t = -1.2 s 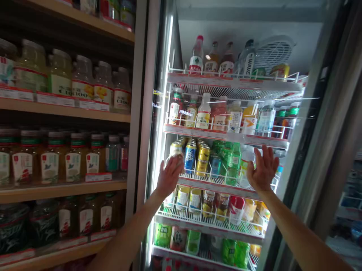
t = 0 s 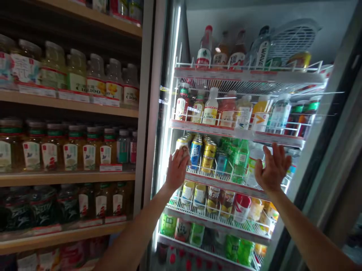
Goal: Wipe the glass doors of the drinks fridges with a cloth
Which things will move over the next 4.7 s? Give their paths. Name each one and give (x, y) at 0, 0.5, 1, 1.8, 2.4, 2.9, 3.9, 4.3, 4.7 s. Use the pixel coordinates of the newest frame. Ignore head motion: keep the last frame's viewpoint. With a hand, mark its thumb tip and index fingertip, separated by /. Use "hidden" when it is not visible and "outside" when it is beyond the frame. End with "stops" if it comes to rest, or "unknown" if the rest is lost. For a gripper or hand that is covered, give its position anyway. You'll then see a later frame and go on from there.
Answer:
small brownish patterned cloth: (184, 155) (190, 148) (178, 135) (208, 146) (204, 144) (226, 148) (237, 153) (252, 156) (247, 144)
left hand: (181, 163)/(184, 153) (188, 156)/(194, 147) (188, 147)/(190, 135) (205, 156)/(212, 143) (190, 151)/(191, 137) (197, 150)/(195, 136) stops
right hand: (256, 160)/(262, 147) (256, 160)/(262, 147) (256, 160)/(262, 146) (258, 159)/(263, 146) (193, 156)/(191, 146) (215, 159)/(216, 151) (236, 162)/(235, 151) (255, 166)/(255, 152) (253, 153)/(251, 139)

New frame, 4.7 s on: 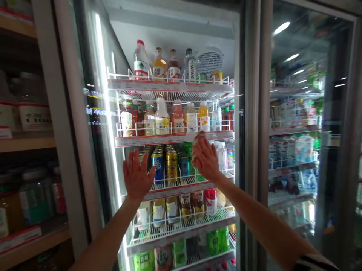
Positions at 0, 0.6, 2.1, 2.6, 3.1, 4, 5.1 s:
small brownish patterned cloth: (199, 147) (226, 126) (196, 113) (157, 106) (127, 110) (116, 101) (227, 106)
right hand: (205, 154)/(200, 142) (217, 137)/(217, 125) (193, 126)/(194, 111) (167, 118)/(160, 103) (143, 120)/(127, 105) (132, 109)/(116, 95) (222, 116)/(223, 102)

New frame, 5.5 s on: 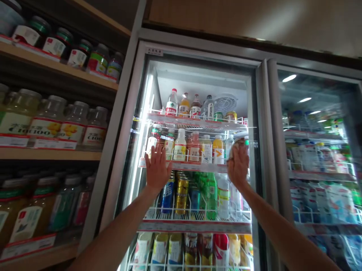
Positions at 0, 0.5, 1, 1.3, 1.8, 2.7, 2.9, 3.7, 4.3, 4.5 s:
small brownish patterned cloth: (238, 149) (204, 166) (210, 162) (196, 208) (197, 200) (190, 210) (191, 210) (179, 243) (199, 216) (191, 254)
left hand: (169, 160)/(164, 145) (176, 172)/(173, 156) (176, 177)/(173, 161) (176, 180)/(172, 164) unknown
right hand: (232, 160)/(234, 147) (207, 177)/(206, 163) (204, 181)/(203, 166) (199, 217)/(191, 203) (201, 222)/(193, 208) (197, 232)/(187, 221) (197, 229)/(187, 219) (192, 250)/(178, 243) (202, 236)/(191, 226) (201, 266)/(189, 262)

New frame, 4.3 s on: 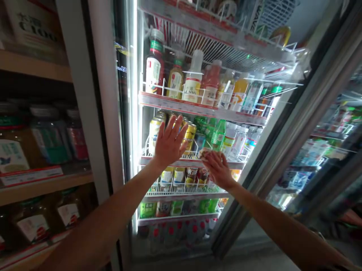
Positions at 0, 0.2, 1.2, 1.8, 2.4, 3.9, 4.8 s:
small brownish patterned cloth: (206, 157) (196, 180) (246, 160) (227, 204) (242, 185) (206, 191) (159, 202)
left hand: (186, 141)/(189, 124) (185, 142)/(187, 125) (196, 159)/(191, 148) (208, 189)/(207, 184) (201, 199)/(203, 192) (202, 211)/(207, 202) (172, 198)/(169, 190)
right hand: (207, 170)/(199, 163) (203, 186)/(194, 184) (239, 174)/(240, 167) (225, 206)/(226, 207) (232, 197)/(234, 193) (211, 194)/(206, 190) (220, 197)/(223, 197)

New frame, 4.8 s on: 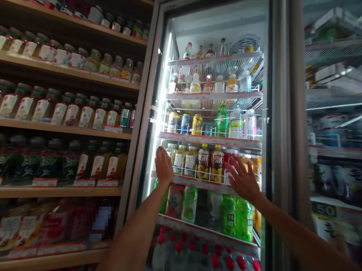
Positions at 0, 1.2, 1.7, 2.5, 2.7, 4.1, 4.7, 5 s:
small brownish patterned cloth: (161, 154) (188, 164) (158, 164) (184, 161) (208, 172) (160, 182) (201, 191) (150, 180)
left hand: (173, 158)/(170, 148) (184, 171)/(187, 161) (164, 169)/(163, 158) (185, 169)/(186, 159) (206, 182)/(207, 170) (164, 190)/(163, 179) (196, 198)/(203, 190) (159, 187)/(157, 177)
right hand: (230, 175)/(225, 162) (229, 178)/(229, 164) (230, 179)/(228, 164) (230, 178)/(229, 165) (230, 179)/(229, 165) (224, 188)/(229, 174) stops

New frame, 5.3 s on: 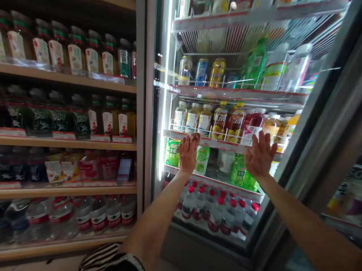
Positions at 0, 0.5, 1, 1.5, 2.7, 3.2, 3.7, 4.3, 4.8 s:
small brownish patterned cloth: (193, 141) (197, 142) (223, 153) (225, 146) (273, 163) (285, 154) (247, 145) (210, 154) (195, 136)
left hand: (191, 148)/(190, 139) (195, 150)/(194, 140) (226, 159)/(225, 150) (199, 160)/(202, 147) (208, 160)/(209, 144) (206, 162)/(207, 147) (196, 164)/(195, 148) (188, 161)/(187, 146) (176, 157)/(175, 144)
right hand: (245, 149)/(253, 134) (244, 150)/(252, 134) (248, 154)/(252, 138) (227, 156)/(223, 143) (266, 173)/(269, 158) (272, 168)/(281, 153) (241, 165)/(238, 151) (212, 164)/(205, 154) (196, 155)/(190, 144)

